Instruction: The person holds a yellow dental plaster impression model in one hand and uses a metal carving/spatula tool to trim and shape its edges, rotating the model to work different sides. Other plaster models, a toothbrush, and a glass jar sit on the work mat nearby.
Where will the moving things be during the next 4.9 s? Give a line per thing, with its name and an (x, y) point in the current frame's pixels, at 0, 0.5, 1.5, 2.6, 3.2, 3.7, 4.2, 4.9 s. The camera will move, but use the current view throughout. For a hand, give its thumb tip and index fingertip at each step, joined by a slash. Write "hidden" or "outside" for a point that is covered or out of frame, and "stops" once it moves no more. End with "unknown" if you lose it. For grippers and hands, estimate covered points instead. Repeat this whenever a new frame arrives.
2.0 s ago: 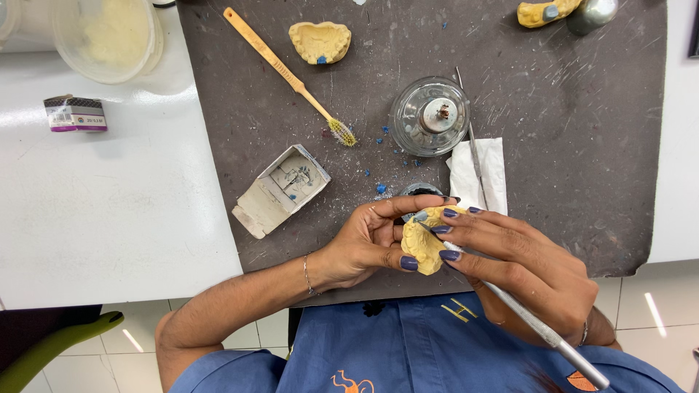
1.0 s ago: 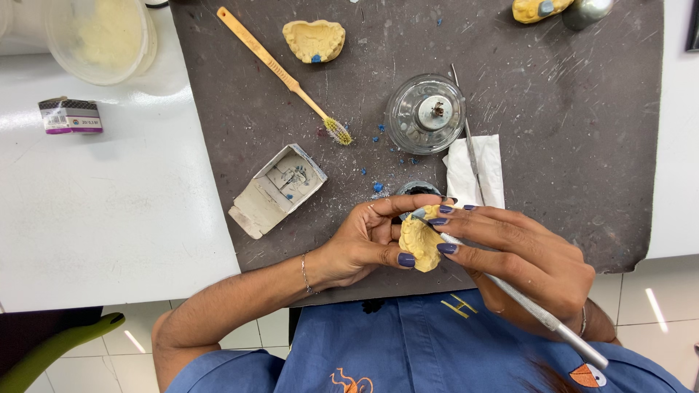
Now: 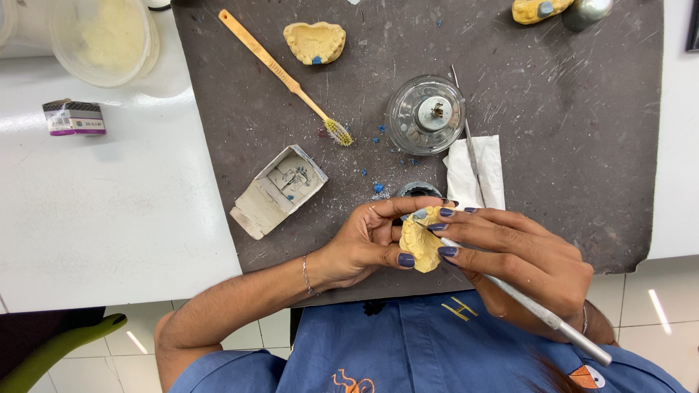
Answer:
yellow plaster dental model with gray-blue wax tooth: (422, 238) (421, 237) (420, 256) (424, 259) stops
silver metal carving knife: (514, 294) (516, 288) (528, 319) (525, 319) (525, 315) (526, 315) (532, 311) (532, 319)
left hand: (410, 260)/(437, 203) (409, 258)/(437, 201) (401, 276)/(440, 217) (406, 280)/(441, 220) stops
right hand: (447, 260)/(456, 248) (447, 254)/(455, 242) (451, 279)/(460, 270) (457, 284)/(461, 267) (457, 290)/(455, 264) (460, 283)/(466, 264) (465, 288)/(466, 265) (453, 291)/(462, 269)

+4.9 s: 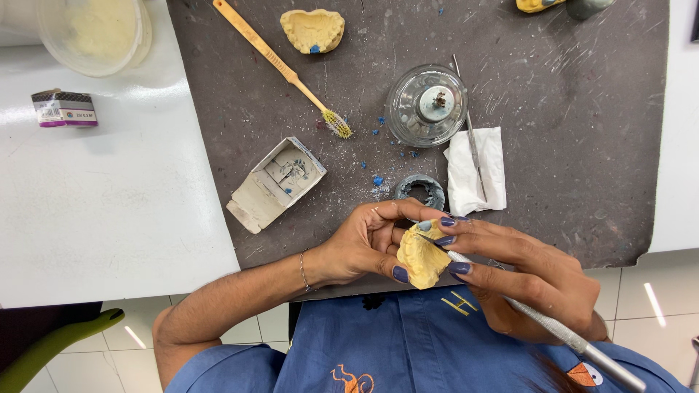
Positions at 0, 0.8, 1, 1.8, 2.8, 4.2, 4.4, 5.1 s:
right hand: (453, 285)/(462, 263) (454, 270)/(465, 253) (461, 287)/(472, 265) (449, 275)/(455, 250) (460, 267)/(478, 257) (456, 281)/(467, 268) (461, 270)/(470, 259) (461, 276)/(472, 262)

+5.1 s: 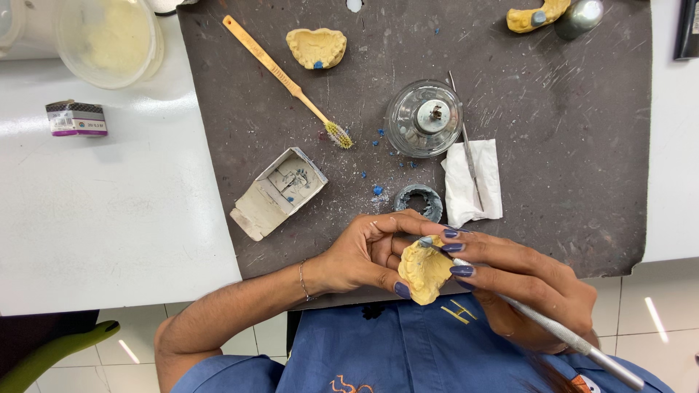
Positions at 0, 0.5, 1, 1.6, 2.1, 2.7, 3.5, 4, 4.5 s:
silver metal carving knife: (532, 314) (531, 319) (590, 314) (557, 337) (545, 329) (548, 313) stops
right hand: (460, 285)/(471, 270) (456, 290)/(466, 277) (509, 285)/(532, 272) (498, 301)/(547, 314) (481, 287)/(506, 286) (468, 278)/(494, 262) (467, 279)/(487, 257) (466, 285)/(468, 268) (466, 286)/(465, 277)

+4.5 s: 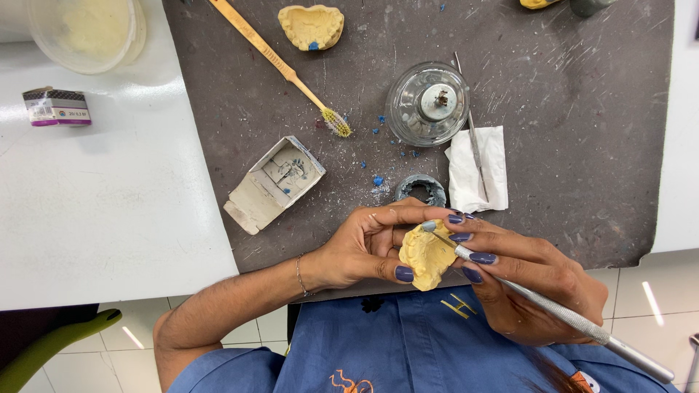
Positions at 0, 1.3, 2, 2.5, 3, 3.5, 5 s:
right hand: (468, 278)/(467, 269) (470, 273)/(483, 262) (466, 275)/(473, 266) (470, 277)/(478, 264) (471, 275)/(489, 262) (472, 276)/(497, 263) (470, 282)/(495, 272)

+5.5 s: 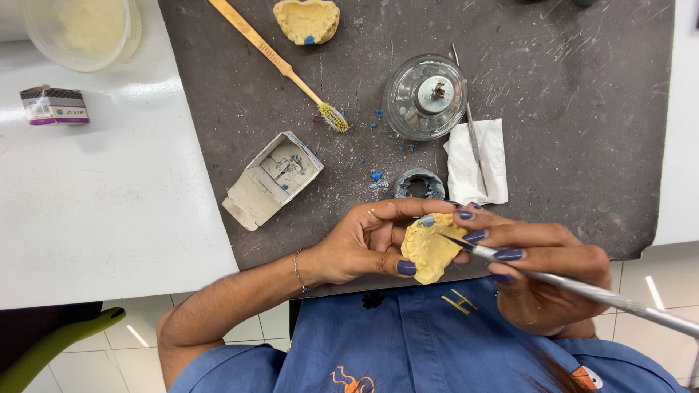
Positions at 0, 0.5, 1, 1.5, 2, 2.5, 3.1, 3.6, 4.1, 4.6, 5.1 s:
yellow plaster dental model with gray-blue wax tooth: (431, 247) (417, 211) (416, 210) (417, 210) (416, 209) (417, 209) (417, 211) (417, 211) (410, 226) (403, 237) (411, 229)
silver metal carving knife: (576, 287) (539, 283) (516, 278) (509, 285) (503, 288) (505, 286) (502, 291) (501, 297) (609, 300) (541, 291) (495, 288)
left hand: (414, 267)/(447, 207) (383, 206)/(405, 177) (390, 210)/(420, 175) (385, 210)/(427, 176) (385, 207)/(425, 175) (388, 208)/(425, 173) (388, 210)/(426, 176) (385, 210)/(424, 175) (377, 183)/(433, 182) (381, 187)/(436, 214) (374, 195)/(435, 195)
right hand: (501, 266)/(534, 248) (462, 261)/(485, 247) (446, 255)/(466, 244) (443, 259)/(463, 247) (439, 261)/(457, 250) (441, 258)/(438, 256) (439, 261)/(457, 253) (437, 277)/(435, 270) (582, 307)/(567, 261) (460, 267)/(475, 245) (437, 258)/(458, 243)

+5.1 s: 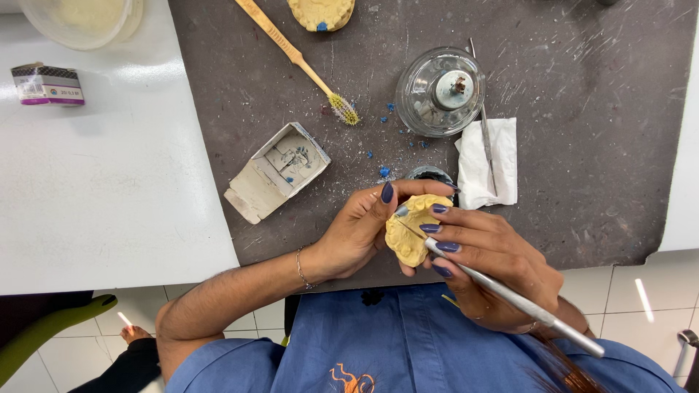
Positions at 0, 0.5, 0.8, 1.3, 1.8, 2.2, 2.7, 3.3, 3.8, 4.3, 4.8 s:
silver metal carving knife: (500, 290) (502, 279) (502, 277) (503, 277) (502, 276) (496, 278) (504, 281) (589, 288) (576, 239) (568, 254) (571, 252)
left hand: (379, 191)/(440, 193) (383, 194)/(448, 195) (386, 191)/(446, 196) (387, 196)/(446, 197) (387, 195)/(449, 196) (389, 197)/(448, 198) (384, 195)/(449, 205) (404, 183)/(459, 184) (403, 194)/(449, 195) (396, 194)/(439, 206) (395, 197)/(446, 205)
right hand: (441, 258)/(464, 243) (446, 255)/(458, 243) (447, 252)/(460, 241) (445, 253)/(457, 241) (447, 253)/(460, 242) (445, 254)/(458, 245) (458, 274)/(473, 258) (597, 279)/(587, 253) (498, 223)/(525, 210) (474, 241)/(494, 227) (492, 247)/(522, 227)

